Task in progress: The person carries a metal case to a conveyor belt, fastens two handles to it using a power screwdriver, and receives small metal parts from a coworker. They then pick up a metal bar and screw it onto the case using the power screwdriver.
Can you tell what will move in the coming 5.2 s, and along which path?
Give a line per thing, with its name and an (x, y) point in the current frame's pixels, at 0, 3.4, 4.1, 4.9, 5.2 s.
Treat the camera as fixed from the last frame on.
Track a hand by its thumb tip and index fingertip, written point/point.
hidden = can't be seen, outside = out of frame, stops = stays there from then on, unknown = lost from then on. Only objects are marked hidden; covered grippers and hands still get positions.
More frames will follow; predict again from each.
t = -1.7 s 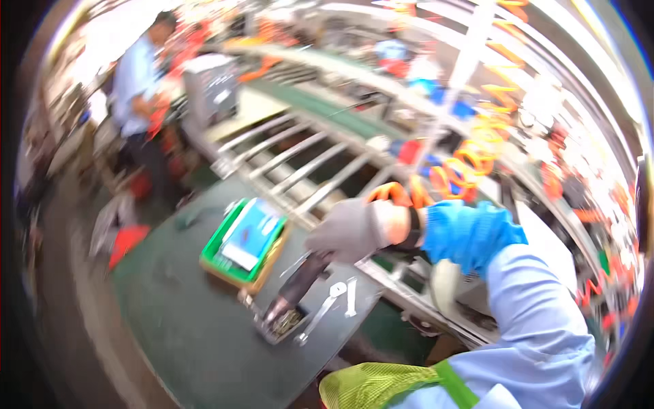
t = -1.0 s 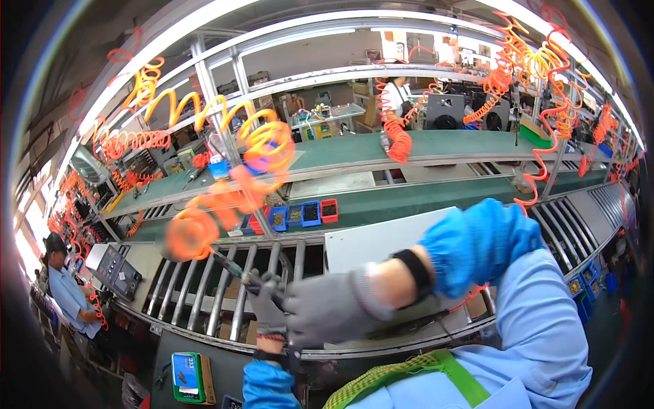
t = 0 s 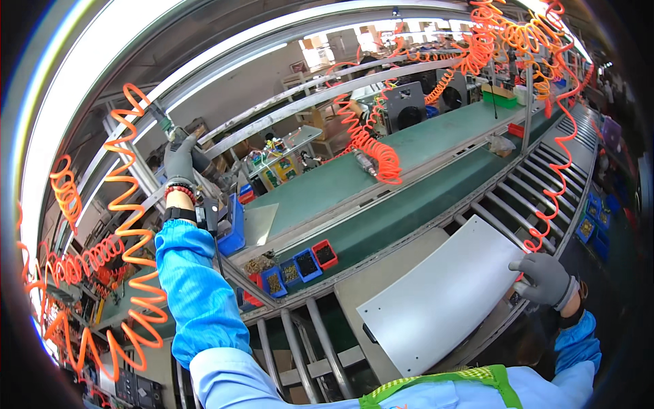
red plastic stool with tan seat: hidden (502, 373) outside hidden hidden
gray power screwdriver with red coiled hose: hidden (476, 332) (476, 332) (463, 339) (462, 337)
left hand: (192, 136)/(188, 136) (406, 289)/(397, 265) (428, 367)/(422, 341) (411, 364)/(397, 371) (412, 360)/(383, 360)
right hand: (519, 288)/(515, 269) (506, 381)/(505, 380) outside (482, 330)/(474, 320) (478, 331)/(467, 325)

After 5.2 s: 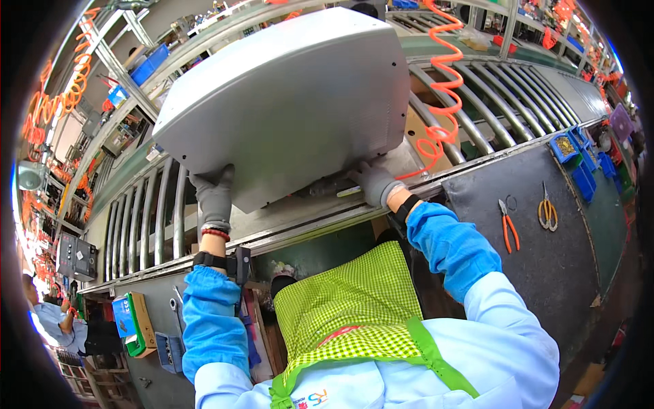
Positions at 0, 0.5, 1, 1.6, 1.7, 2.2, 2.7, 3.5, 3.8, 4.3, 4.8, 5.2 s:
gray power screwdriver with red coiled hose: (337, 185) (364, 235) (257, 247) (241, 243) (239, 244) (205, 263) (200, 266) (211, 265) (215, 266) (269, 267) (266, 261) (266, 261)
left hand: (231, 169)/(200, 159) (218, 166)/(200, 154) (203, 152)/(190, 147) (204, 147)/(194, 152) (203, 147)/(193, 152) (203, 151)/(189, 151) (195, 163)/(190, 158) (173, 144)/(194, 140) (186, 141)/(199, 138) (226, 198)/(231, 191) (239, 189)/(229, 187) (241, 189)/(230, 188)
right hand: (366, 189)/(351, 175) (386, 246)/(374, 227) (275, 283)/(268, 272) (251, 246)/(249, 258) (244, 248)/(250, 256) (220, 237)/(192, 264) (213, 241)/(184, 265) (225, 243)/(199, 269) (231, 243)/(206, 268) (286, 263)/(278, 279) (275, 261)/(277, 269) (264, 273)/(276, 269)

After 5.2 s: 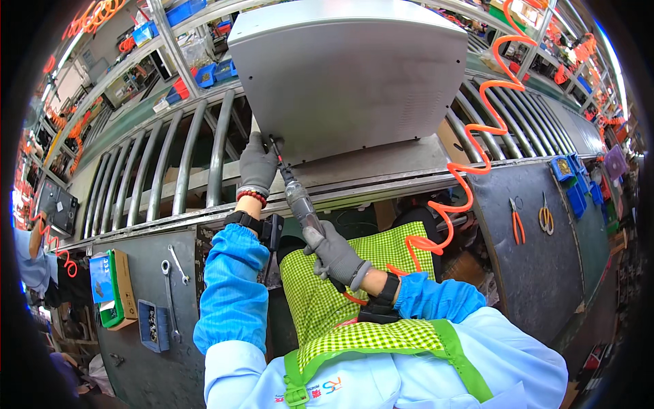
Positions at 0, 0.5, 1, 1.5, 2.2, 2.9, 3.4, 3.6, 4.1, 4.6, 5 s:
gray power screwdriver with red coiled hose: (308, 218) (303, 216) (297, 215) (293, 219) (288, 216) (294, 218) (311, 218) (338, 229) (343, 227) (341, 228) (331, 227)
left hand: (278, 143)/(264, 140) (281, 141)/(265, 140) (285, 141)/(267, 139) (287, 142)/(266, 139) (280, 143)/(266, 133) (263, 143)/(273, 151) (271, 136)/(278, 147) (278, 163)/(287, 165) (315, 171)/(318, 174) stops
right hand: (305, 229)/(310, 230) (320, 212)/(296, 234) (317, 212)/(292, 237) (312, 213)/(284, 235) (306, 213)/(280, 235) (314, 213)/(282, 237) (324, 227)/(310, 243) (345, 237)/(335, 249) (347, 231)/(340, 239) (344, 229)/(338, 239) (341, 230)/(326, 245)

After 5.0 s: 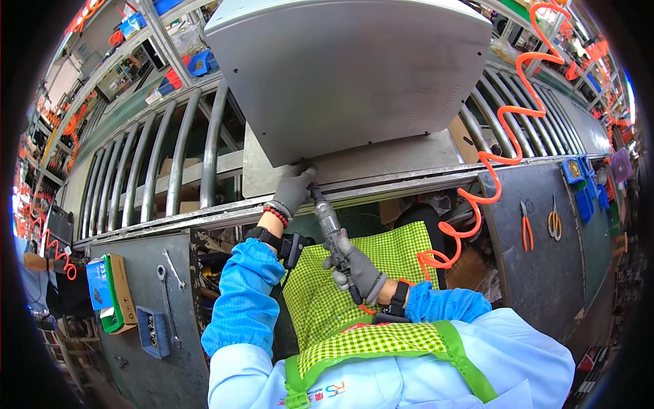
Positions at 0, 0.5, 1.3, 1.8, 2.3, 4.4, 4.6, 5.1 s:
gray power screwdriver with red coiled hose: (332, 232) (328, 232) (342, 230) (400, 230) (396, 220) (422, 198) (429, 188) (415, 160)
left hand: (315, 169)/(317, 170) (300, 164)/(305, 170) (310, 155)/(315, 159) (338, 160)/(347, 163) (372, 153)/(369, 168) (378, 136)/(381, 140) (375, 140)/(380, 144) (302, 163)/(301, 162)
right hand: (343, 236)/(327, 250) (344, 234)/(320, 252) (356, 234)/(341, 246) (407, 235)/(393, 242) (404, 224)/(388, 234) (436, 218)/(434, 229) (445, 209)/(439, 207) (439, 175)/(432, 150)

